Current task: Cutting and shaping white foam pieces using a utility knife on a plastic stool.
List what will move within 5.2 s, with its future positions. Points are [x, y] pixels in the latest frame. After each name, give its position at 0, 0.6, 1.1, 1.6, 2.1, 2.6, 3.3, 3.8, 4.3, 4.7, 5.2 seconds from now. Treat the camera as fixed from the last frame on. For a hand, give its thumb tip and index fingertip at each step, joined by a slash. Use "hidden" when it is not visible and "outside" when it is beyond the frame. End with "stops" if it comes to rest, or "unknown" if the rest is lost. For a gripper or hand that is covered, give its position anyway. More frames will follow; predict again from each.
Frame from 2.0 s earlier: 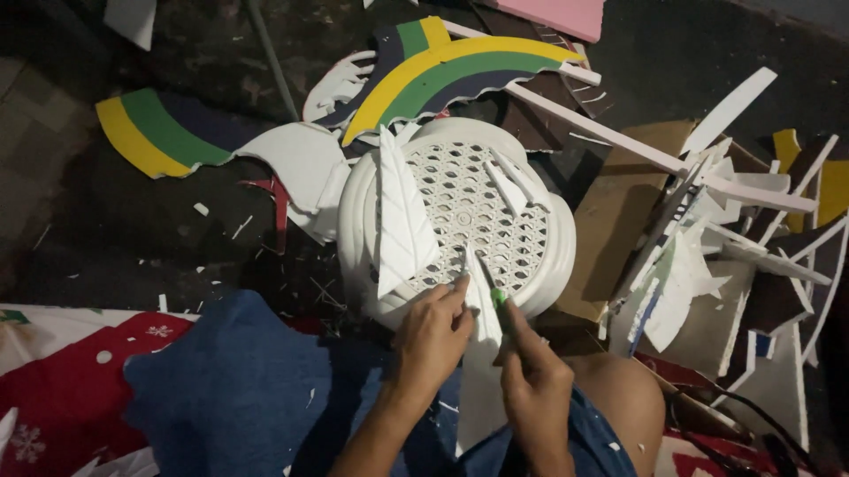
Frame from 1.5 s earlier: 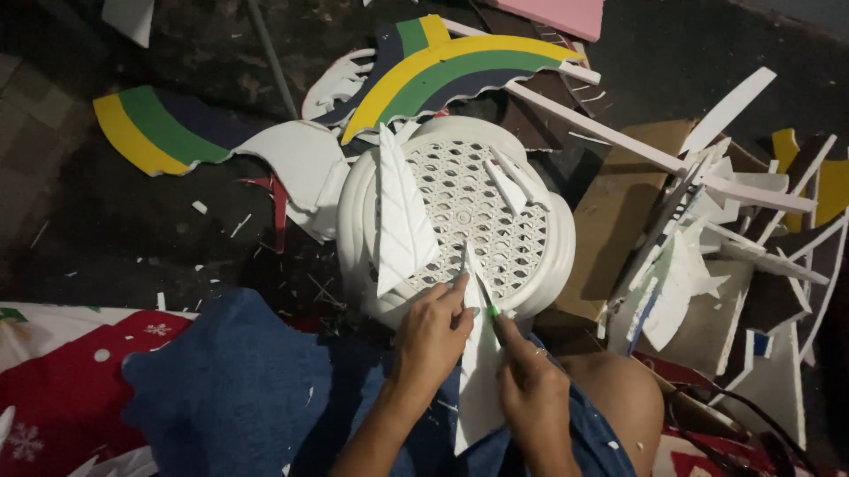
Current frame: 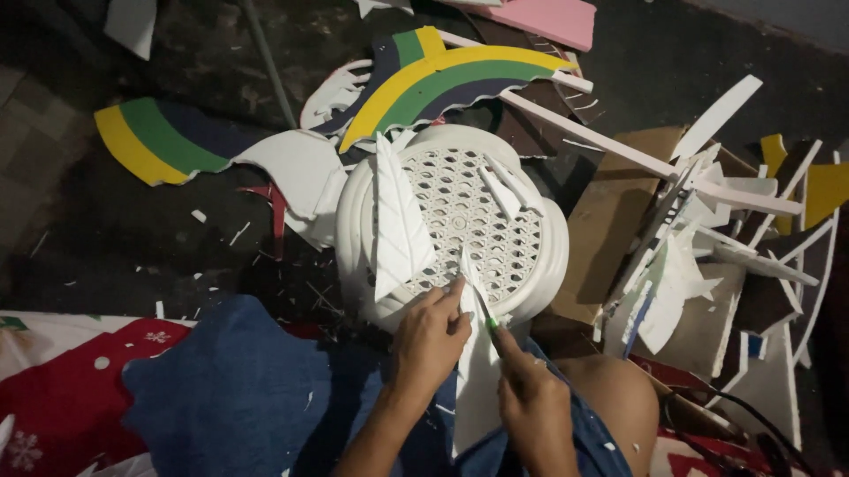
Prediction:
green utility knife: [491, 323] [484, 322] [537, 356] [545, 334] [603, 355] [582, 347] [488, 331] [491, 331] [482, 335] stops
long carved white foam leaf: [476, 368] [475, 368] [482, 365] [510, 333] [533, 306] [451, 320] [439, 271] stops
left hand: [462, 317]/[461, 283] [461, 317]/[458, 282] [461, 314]/[458, 279] [448, 330]/[446, 286] [455, 341]/[459, 312] [463, 336]/[454, 328] [471, 296]/[441, 305] [467, 294]/[442, 310] stops
right hand: [512, 388]/[499, 331] [509, 386]/[494, 334] [523, 388]/[519, 384] [562, 387]/[571, 364] [559, 375]/[563, 367] [566, 367]/[545, 358] [485, 388]/[495, 335] [487, 391]/[499, 336] [478, 406]/[492, 340] stops

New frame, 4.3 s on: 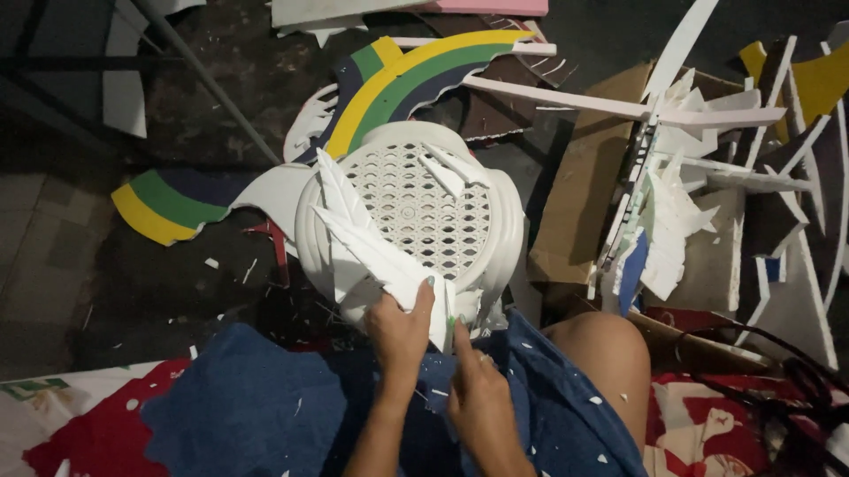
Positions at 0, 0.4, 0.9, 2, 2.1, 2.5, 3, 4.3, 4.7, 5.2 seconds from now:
green utility knife: [454, 322] [453, 328] [454, 325] [464, 318] [462, 311] [461, 316] [465, 334] [486, 324] [470, 345] [505, 333]
right hand: [462, 390]/[462, 325] [465, 395]/[460, 332] [464, 389]/[461, 329] [480, 367]/[472, 320] [477, 357]/[467, 312] [481, 361]/[466, 316] [482, 388]/[472, 342] [493, 366]/[492, 340] [479, 390]/[476, 357] [504, 369]/[503, 351]

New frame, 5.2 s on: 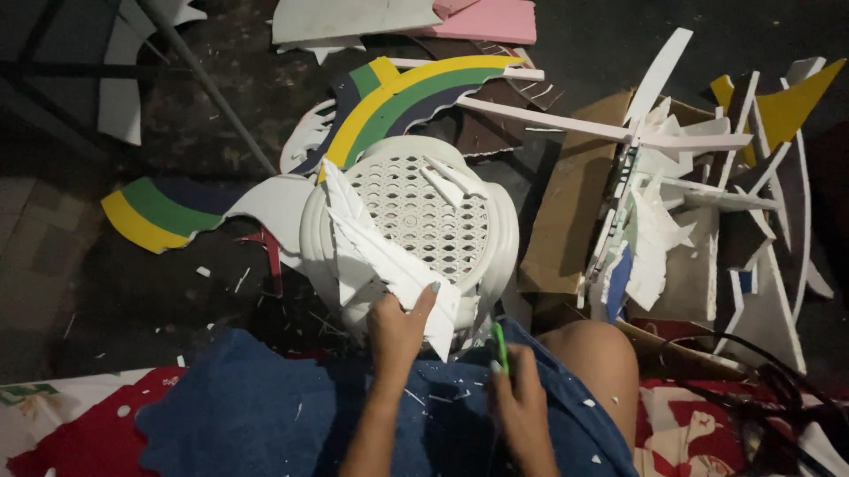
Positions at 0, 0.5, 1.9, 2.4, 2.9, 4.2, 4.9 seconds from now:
green utility knife: [497, 335] [465, 289] [435, 305] [437, 314] [440, 311] [452, 314] [448, 316]
right hand: [497, 370]/[496, 353] [456, 321]/[459, 305] [447, 365]/[445, 303] [452, 376]/[447, 319] [450, 373]/[450, 315] [471, 371]/[462, 318] [469, 365]/[459, 323]

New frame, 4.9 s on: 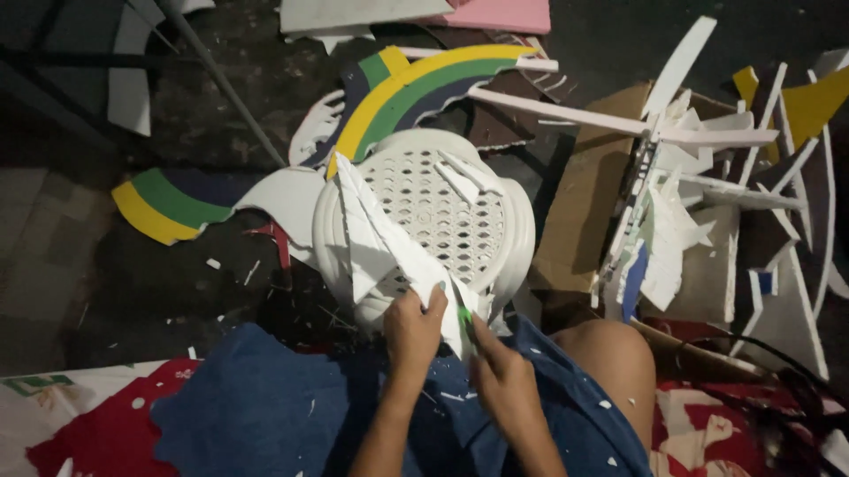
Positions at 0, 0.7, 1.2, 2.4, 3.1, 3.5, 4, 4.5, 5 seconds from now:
green utility knife: [463, 314] [468, 331] [477, 336] [461, 265] [546, 270] [505, 273] [472, 258] [511, 278] [533, 281]
long carved white foam leaf: [424, 273] [425, 272] [426, 273] [420, 272] [430, 279] [435, 280] [431, 277] [436, 280] [454, 290]
left hand: [440, 290]/[427, 309] [439, 289]/[426, 306] [439, 288]/[427, 309] [435, 287]/[425, 318] [439, 292]/[425, 305] [442, 294]/[418, 321] [447, 301]/[430, 315] [441, 293]/[430, 311] [445, 283]/[440, 294]
right hand: [484, 365]/[474, 322] [489, 382]/[478, 336] [505, 387]/[484, 343] [456, 298]/[455, 283] [548, 305]/[550, 281] [499, 307]/[489, 289] [474, 293]/[475, 287] [497, 305]/[493, 304] [532, 320]/[534, 289]

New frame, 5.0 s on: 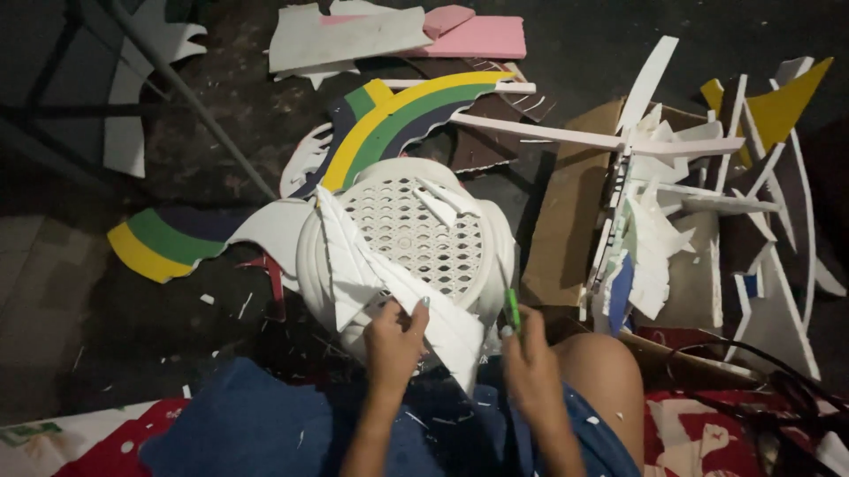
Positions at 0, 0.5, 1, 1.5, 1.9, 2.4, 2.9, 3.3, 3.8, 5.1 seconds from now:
green utility knife: [512, 302] [444, 325] [436, 315] [448, 326] [440, 323] [438, 329] [438, 322] [439, 327] [462, 359] [451, 332]
long carved white foam leaf: [434, 315] [419, 303] [420, 300] [421, 303] [422, 303] [422, 303] [423, 300] [424, 303] [430, 314] [424, 309]
right hand: [513, 341]/[514, 309] [459, 389]/[451, 327] [451, 382]/[447, 316] [457, 393]/[457, 330] [454, 383]/[447, 325] [448, 391]/[447, 330] [450, 390]/[448, 324] [452, 391]/[449, 329] [485, 427]/[465, 361] [471, 380]/[460, 337]

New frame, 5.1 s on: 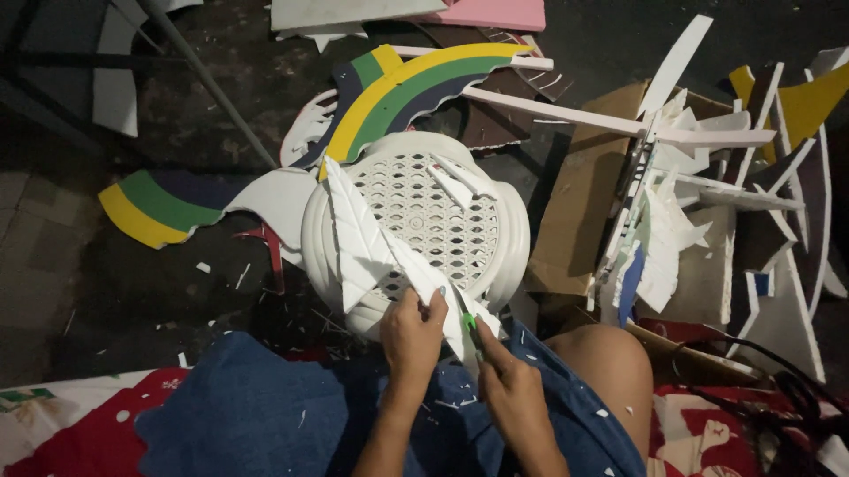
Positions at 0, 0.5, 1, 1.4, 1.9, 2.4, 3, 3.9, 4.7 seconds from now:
green utility knife: [468, 319] [469, 321] [471, 334] [474, 345] [473, 335] [481, 316] [475, 329] [465, 328] [575, 334]
long carved white foam leaf: [440, 294] [442, 291] [443, 291] [444, 293] [445, 292] [442, 293] [444, 294] [444, 291] [503, 323]
left hand: [437, 297]/[428, 310] [440, 297]/[428, 310] [439, 295]/[427, 309] [439, 297]/[430, 307] [439, 294]/[432, 311] [442, 295]/[430, 309] [440, 295]/[431, 309] [439, 294]/[433, 310] [459, 319]/[470, 322]
right hand: [488, 370]/[477, 325] [490, 366]/[474, 325] [492, 385]/[478, 343] [502, 395]/[482, 352] [489, 385]/[480, 337] [492, 367]/[487, 321] [492, 383]/[483, 333] [480, 373]/[471, 333] [550, 365]/[553, 366]

